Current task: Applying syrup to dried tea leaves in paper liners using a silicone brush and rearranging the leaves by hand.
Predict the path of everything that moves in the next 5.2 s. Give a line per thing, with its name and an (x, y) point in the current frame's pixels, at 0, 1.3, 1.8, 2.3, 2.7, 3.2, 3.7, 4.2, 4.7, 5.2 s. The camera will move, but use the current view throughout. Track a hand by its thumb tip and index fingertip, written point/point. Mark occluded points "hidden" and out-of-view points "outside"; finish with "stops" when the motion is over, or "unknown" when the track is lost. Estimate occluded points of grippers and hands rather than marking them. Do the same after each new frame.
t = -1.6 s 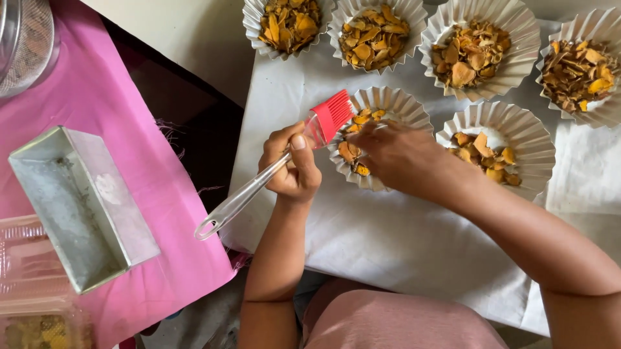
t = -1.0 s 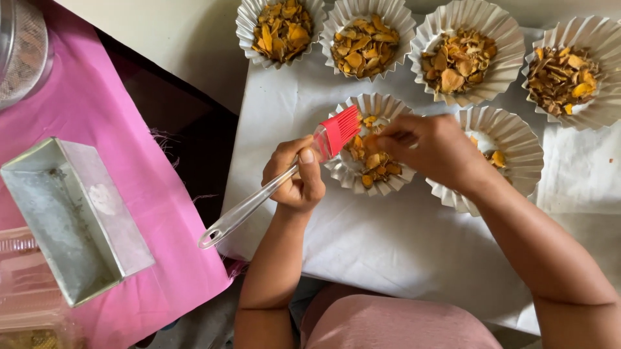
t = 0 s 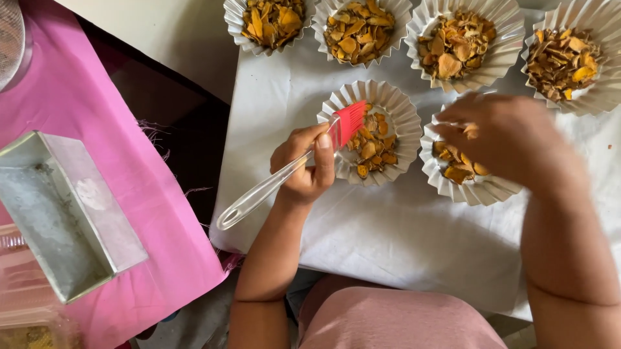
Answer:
red silicone brush with clear handle: (296, 164) (305, 188) (308, 173) (299, 173) (300, 183) (325, 187) (293, 170) (296, 174) (290, 174) (302, 187)
pinch of dried orange slices: hidden hidden hidden hidden (386, 129) (399, 131) hidden hidden hidden hidden
pinch of dried orange slices: hidden hidden hidden hidden hidden hidden hidden hidden (391, 134) (397, 146)
left hand: (326, 138)/(325, 126) (333, 167)/(335, 150) (333, 147)/(334, 135) (326, 143)/(330, 133) (326, 163)/(326, 147) (349, 170)/(352, 149) (315, 147)/(312, 131) (320, 146)/(321, 132) (318, 153)/(322, 141) (332, 161)/(336, 147)
right hand: (440, 134)/(439, 122) (400, 128)/(389, 128) (469, 143)/(473, 139) (383, 158)/(391, 149) (396, 134)/(392, 130) (412, 132)/(405, 127) (418, 126)/(423, 120) (375, 131)/(378, 121) (406, 140)/(400, 143) (408, 148)/(403, 155)

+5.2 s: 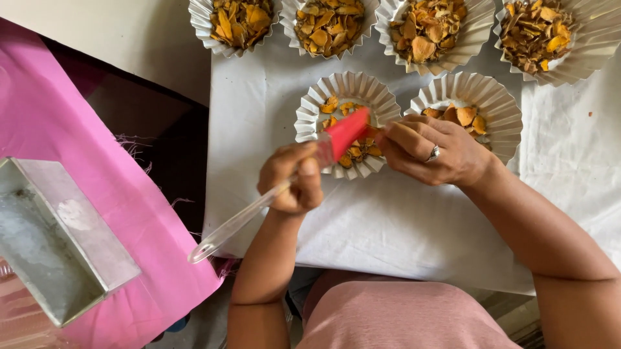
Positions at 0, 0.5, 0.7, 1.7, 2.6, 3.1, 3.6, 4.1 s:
red silicone brush with clear handle: (284, 184) (273, 170) (271, 170) (273, 168) (298, 170) (283, 168) (279, 170) (276, 171)
left hand: (311, 154)/(314, 140) (298, 142)/(297, 129) (296, 141)/(295, 128) (298, 135)/(301, 125) (327, 146)/(330, 135) (310, 139)/(308, 128) (303, 137)/(305, 127) (302, 142)/(305, 130)
right hand: (386, 134)/(382, 141) (427, 122)/(427, 119) (454, 125)/(461, 136) (368, 134)/(371, 137) (392, 109)/(385, 100) (439, 117)/(434, 113) (352, 150)/(362, 138) (374, 140)/(373, 133)

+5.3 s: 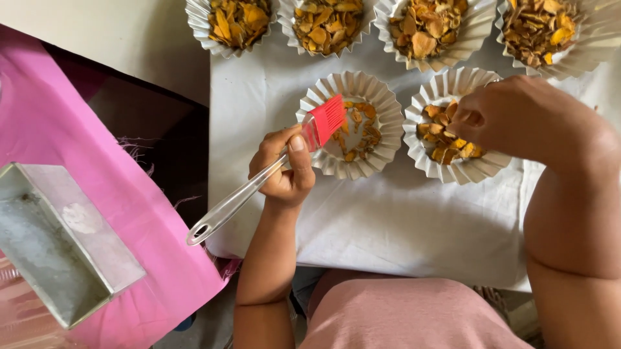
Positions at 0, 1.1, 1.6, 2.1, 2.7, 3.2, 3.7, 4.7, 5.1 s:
red silicone brush with clear handle: (271, 170) (258, 167) (266, 163) (265, 163) (262, 164) (270, 176) (282, 178) (260, 172) (265, 168)
pinch of dried orange slices: hidden hidden (378, 115) (403, 122) hidden hidden hidden hidden hidden
left hand: (296, 141)/(294, 130) (283, 135)/(286, 125) (301, 138)/(304, 130) (296, 133)/(298, 125) (291, 133)/(296, 127) (287, 152)/(289, 141) (308, 154)/(309, 143) (284, 141)/(288, 132) (288, 136)/(291, 128)
right hand: (458, 130)/(489, 144) (357, 125)/(357, 121) (389, 117)/(388, 108) (402, 123)/(393, 115) (375, 130)/(373, 131) (377, 110)/(373, 104) (380, 109)/(378, 103) (343, 151)/(345, 128) (358, 129)/(363, 130)

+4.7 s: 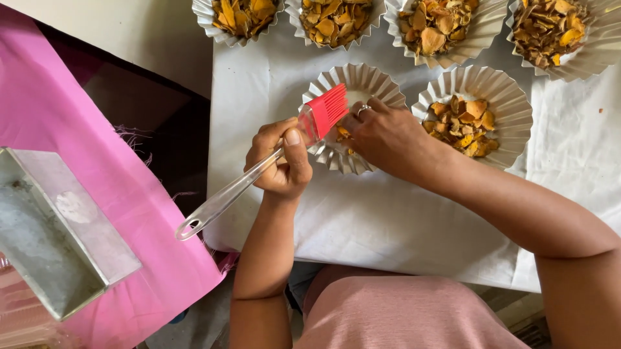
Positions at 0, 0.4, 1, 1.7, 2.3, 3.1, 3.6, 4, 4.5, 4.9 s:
red silicone brush with clear handle: (266, 163) (271, 159) (270, 161) (282, 161) (285, 170) (334, 148) (263, 146) (254, 150) stops
left hand: (291, 132)/(296, 123) (296, 127)/(299, 119) (293, 128)/(297, 119) (313, 134)/(316, 129) (308, 149)/(308, 136) (359, 140)/(361, 132) (300, 120)/(301, 109) (277, 119)/(279, 110) (285, 117)/(286, 108) (285, 116)/(287, 109)
right hand: (347, 145)/(350, 122) (364, 124)/(368, 125) (359, 126)/(363, 120) (381, 121)/(375, 114) (389, 114)/(381, 107) (475, 121)/(462, 114) (431, 112)/(428, 92) (357, 143)/(336, 112) (357, 131)/(361, 108) (356, 134)/(363, 109)

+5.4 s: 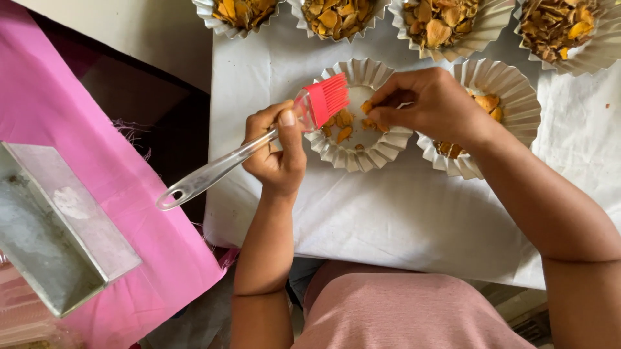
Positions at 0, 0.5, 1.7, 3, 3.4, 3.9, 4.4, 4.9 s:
red silicone brush with clear handle: (258, 143) (294, 152) (261, 147) (290, 169) (297, 143) (318, 127) (250, 134) (247, 138)
pinch of dried orange slices: (372, 114) (386, 110) hidden hidden hidden hidden hidden hidden
left hand: (290, 114)/(293, 106) (328, 125)/(331, 118) (291, 115)/(290, 106) (316, 140)/(314, 129) (330, 125)/(332, 116) (346, 129)/(349, 127) (280, 107)/(286, 101) (281, 106)/(285, 100)
right hand: (375, 120)/(373, 108) (389, 109)/(387, 100) (430, 112)/(432, 94) (388, 108)/(388, 101) (464, 103)/(460, 102) (476, 110)/(474, 101) (384, 129)/(351, 122) (365, 118)/(359, 104)

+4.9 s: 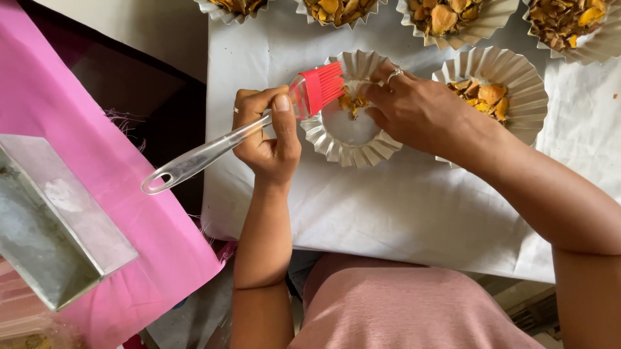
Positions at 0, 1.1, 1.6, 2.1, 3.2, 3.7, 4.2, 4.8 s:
red silicone brush with clear handle: (246, 130) (284, 153) (284, 143) (262, 136) (243, 127) (246, 128) (253, 127) (270, 147)
pinch of dried orange slices: hidden (385, 106) (382, 100) (403, 103) hidden hidden hidden hidden
pinch of dried orange slices: hidden hidden hidden hidden (347, 99) (340, 103) (348, 105) (391, 104)
left hand: (282, 96)/(286, 90) (313, 129)/(315, 118) (321, 117)/(323, 112) (301, 111)/(306, 108) (272, 95)/(275, 86) (275, 95)/(276, 86) (284, 96)/(285, 87) (315, 125)/(318, 116)
right hand: (367, 111)/(361, 95) (388, 103)/(385, 96) (388, 102)/(384, 90) (417, 109)/(413, 93) (366, 108)/(368, 91) (337, 115)/(345, 84) (366, 111)/(365, 103) (397, 105)/(390, 92)

